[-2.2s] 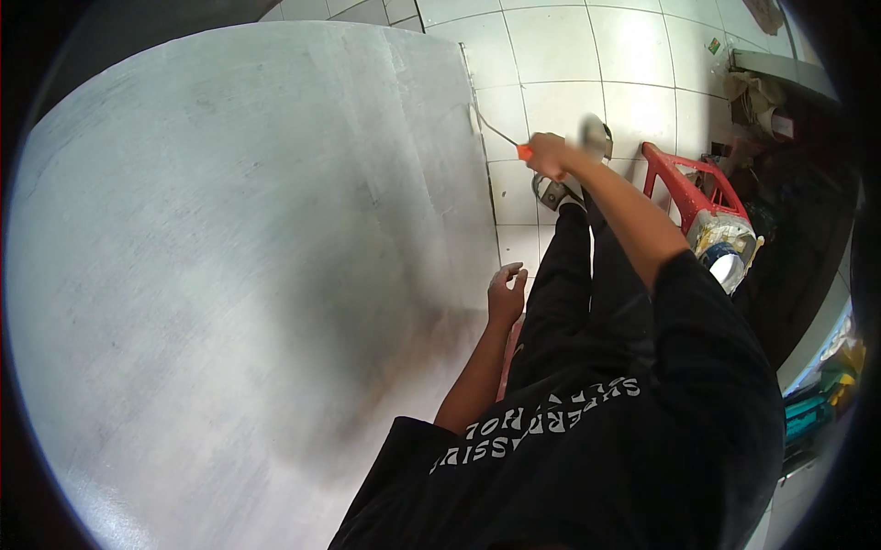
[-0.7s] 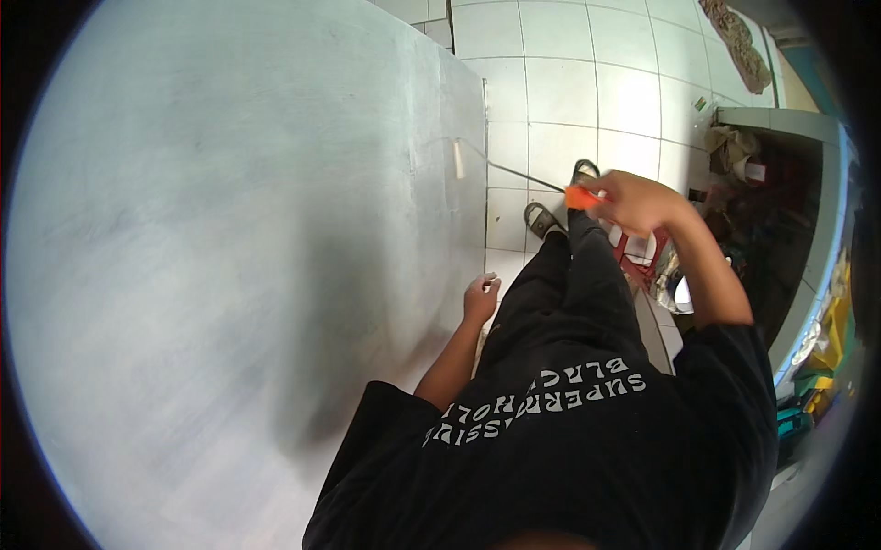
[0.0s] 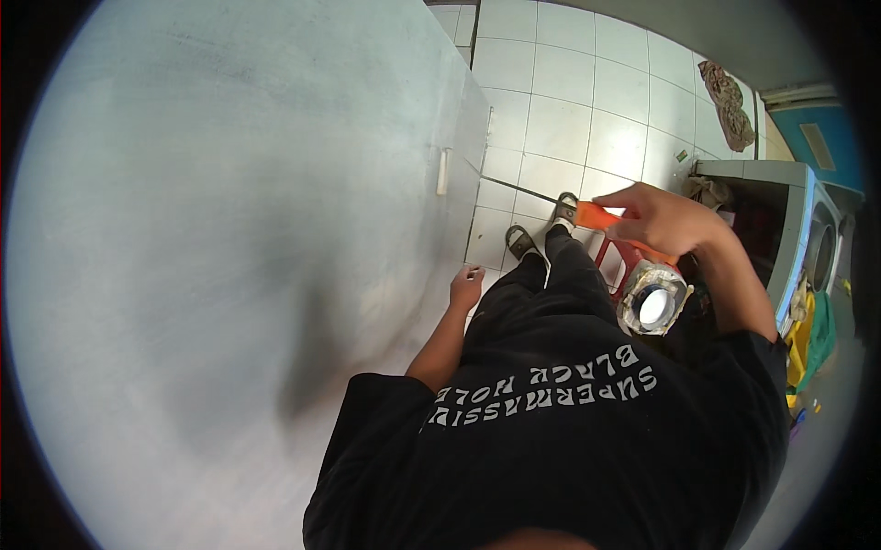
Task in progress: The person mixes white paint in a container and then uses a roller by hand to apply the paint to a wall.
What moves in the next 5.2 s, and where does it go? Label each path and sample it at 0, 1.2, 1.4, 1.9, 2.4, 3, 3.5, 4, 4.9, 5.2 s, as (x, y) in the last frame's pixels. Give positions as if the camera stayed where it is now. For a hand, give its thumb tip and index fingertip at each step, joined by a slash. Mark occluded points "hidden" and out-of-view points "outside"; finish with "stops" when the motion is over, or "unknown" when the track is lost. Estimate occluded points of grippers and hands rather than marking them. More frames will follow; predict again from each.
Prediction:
paint roller with orange handle: (580, 212) (594, 234) (575, 220) (568, 227) (531, 196) (531, 205) (560, 206) (537, 172) (606, 183) (561, 158)
left hand: (484, 267)/(480, 266) (482, 258)/(475, 256) (481, 262)/(476, 261) (482, 269)/(477, 267) (491, 283)/(487, 281) (487, 285)/(485, 284) (496, 276)/(492, 274) (491, 287)/(486, 284) (488, 267)/(481, 265) (481, 266)/(475, 263)
right hand: (610, 234)/(600, 219) (623, 253)/(610, 227) (601, 239)/(592, 222) (593, 244)/(587, 240) (537, 204)/(543, 210) (541, 217)/(536, 211) (566, 211)/(569, 210) (545, 179)/(550, 183) (631, 195)/(619, 179) (582, 167)/(577, 162)

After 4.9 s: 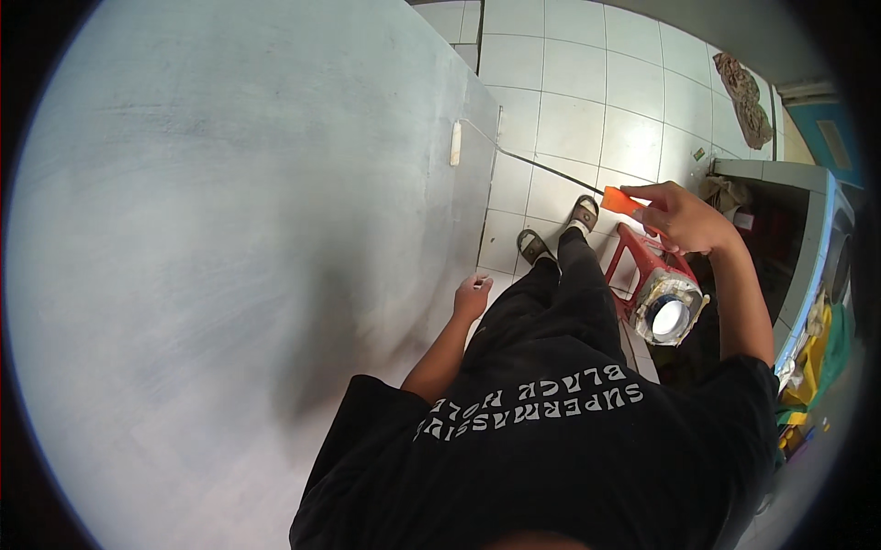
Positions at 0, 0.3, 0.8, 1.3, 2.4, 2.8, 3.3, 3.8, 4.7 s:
paint roller with orange handle: (607, 198) (559, 170) (576, 182) (593, 193) (547, 184) (545, 169) (568, 182) (535, 175) (582, 195)
left hand: (491, 280)/(485, 277) (484, 279)/(479, 275) (484, 270)/(479, 266) (481, 277)/(475, 273) (493, 276)/(488, 275) (503, 281)/(500, 280) (498, 282)/(494, 281) (514, 266)/(510, 264) (506, 269)/(501, 268)
right hand: (634, 213)/(623, 193) (582, 180)/(577, 173) (600, 196)/(593, 186) (621, 206)/(612, 188) (567, 193)/(567, 194) (560, 177)/(560, 176) (583, 188)/(576, 178) (540, 183)/(545, 189) (610, 206)/(597, 192)

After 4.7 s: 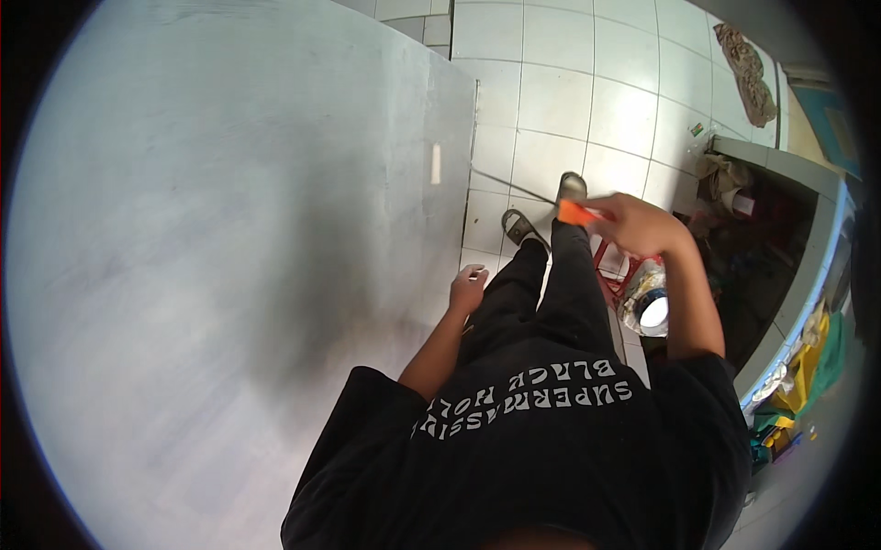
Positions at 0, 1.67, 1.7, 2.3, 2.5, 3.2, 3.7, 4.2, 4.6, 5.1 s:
paint roller with orange handle: (564, 210) (524, 218) (523, 217) (522, 162) (522, 167) (516, 140) (552, 140) (542, 137) (589, 145) (518, 126)
left hand: (486, 271)/(482, 267) (463, 262)/(458, 258) (463, 263)/(458, 259) (463, 276)/(457, 272) (459, 284)/(453, 281) (486, 277)/(481, 273) (497, 268)/(493, 266) (493, 275)/(489, 272) (501, 259)/(495, 255) (498, 278)/(492, 275)
right hand: (596, 226)/(583, 204) (549, 231)/(551, 225) (544, 230)/(545, 224) (539, 173)/(538, 160) (550, 179)/(543, 168) (526, 149)/(525, 150) (571, 151)/(564, 140) (562, 151)/(555, 142) (623, 166)/(600, 137) (530, 136)/(534, 139)

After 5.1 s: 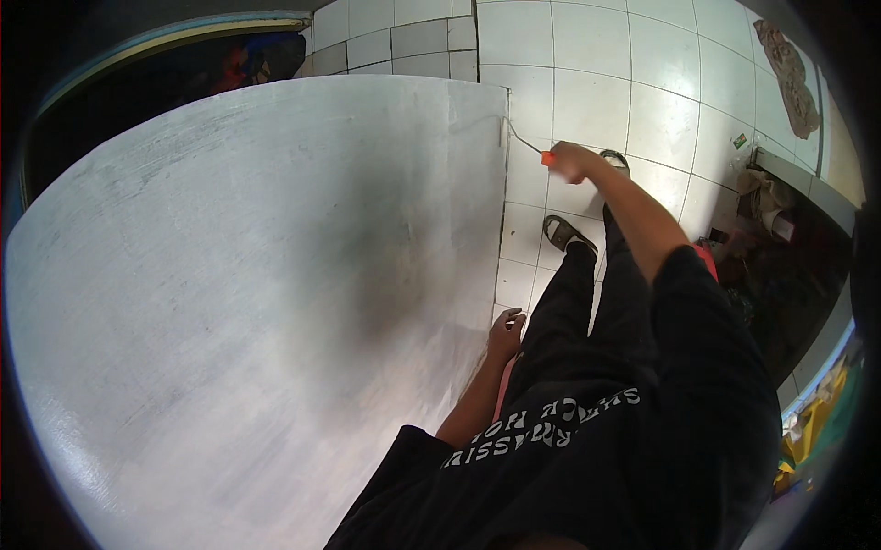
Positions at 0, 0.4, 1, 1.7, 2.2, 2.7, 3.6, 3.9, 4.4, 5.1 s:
paint roller with orange handle: (545, 158) (652, 253) (660, 277) (549, 146) (633, 178) (542, 139) (617, 187) (549, 152) (557, 137) (549, 125)
left hand: (523, 314)/(519, 309) (525, 293)/(521, 286) (514, 293)/(509, 288) (533, 305)/(528, 300) (538, 286)/(533, 279) (534, 299)/(529, 294) (538, 276)/(533, 270) (533, 299)/(529, 295) (543, 284)/(539, 279) (548, 284)/(543, 281)
right hand: (558, 170)/(562, 172) (694, 290)/(666, 240) (714, 319)/(675, 264) (552, 159)/(549, 152) (679, 206)/(648, 173) (554, 151)/(550, 142) (669, 224)/(634, 177) (560, 167)/(556, 150) (572, 152)/(565, 137) (561, 140)/(556, 123)

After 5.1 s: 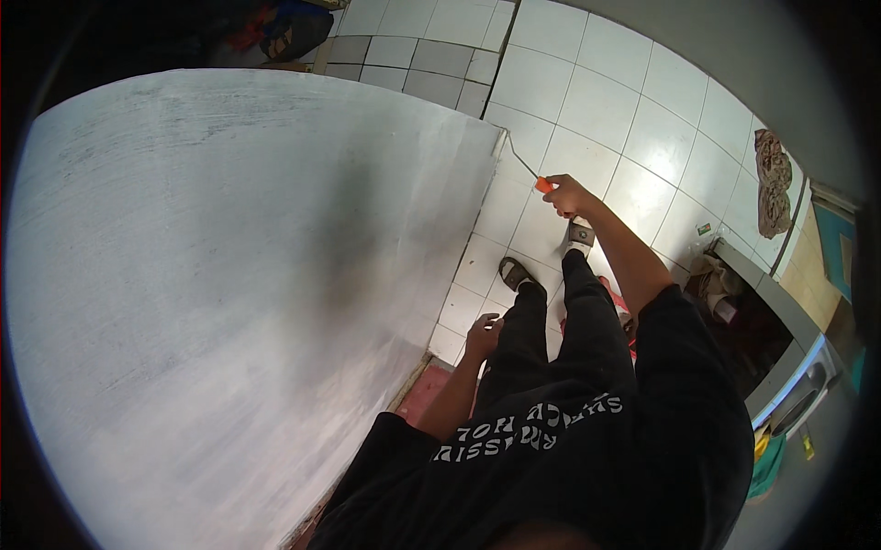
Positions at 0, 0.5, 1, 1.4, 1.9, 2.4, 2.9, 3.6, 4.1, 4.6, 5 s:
paint roller with orange handle: (541, 183) (638, 235) (601, 217) (604, 219) (538, 163) (610, 243) (582, 307) (563, 416) (543, 462) (533, 493) (537, 486)
left hand: (502, 319)/(497, 315) (498, 313)/(493, 308) (504, 306)/(499, 301) (505, 303)/(500, 298) (502, 320)/(497, 316) (510, 300)/(504, 294) (474, 323)/(471, 315) (478, 348)/(478, 337) (501, 364)/(499, 352) (540, 399)/(540, 387) (564, 442)/(563, 435)
right hand: (549, 199)/(547, 182) (672, 268)/(652, 227) (628, 247)/(614, 215) (632, 251)/(617, 213) (540, 179)/(537, 169) (614, 260)/(619, 256) (584, 319)/(587, 327) (556, 424)/(553, 424) (533, 470)/(529, 466) (525, 498)/(518, 496) (529, 494)/(523, 491)

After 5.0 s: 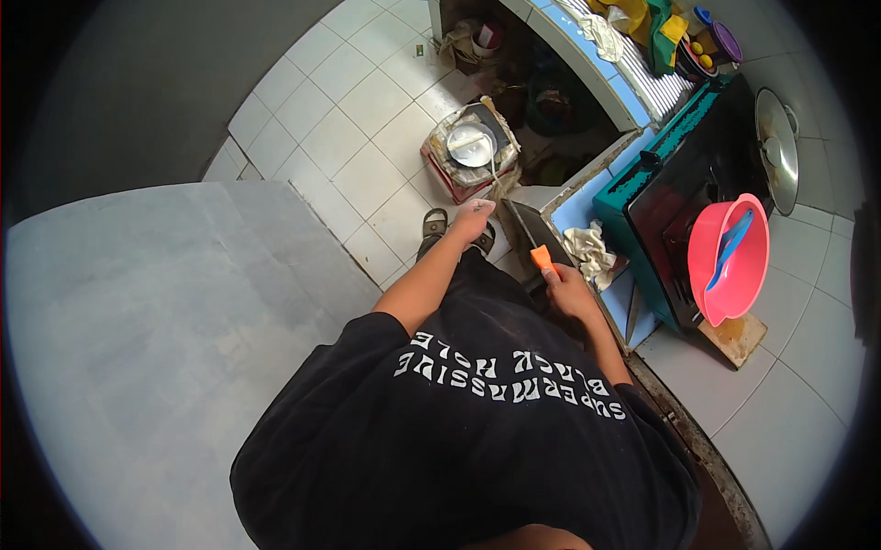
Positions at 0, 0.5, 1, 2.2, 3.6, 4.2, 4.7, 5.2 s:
paint roller with orange handle: (540, 254) (528, 250) (532, 255) (538, 259) (383, 220) (351, 215) stops
left hand: (492, 203)/(491, 206) (489, 187)/(488, 195) (484, 187)/(482, 193) (510, 194)/(507, 195) (349, 242)/(349, 245) (360, 278)/(361, 283) (368, 277)/(368, 282) (376, 291)/(376, 293)
right hand: (545, 269)/(547, 280) (527, 250)/(532, 252) (519, 220)/(518, 226) (524, 269)/(530, 256) (388, 224)/(400, 217) (358, 213)/(361, 212) (357, 207)/(366, 200) (358, 212)/(362, 208)

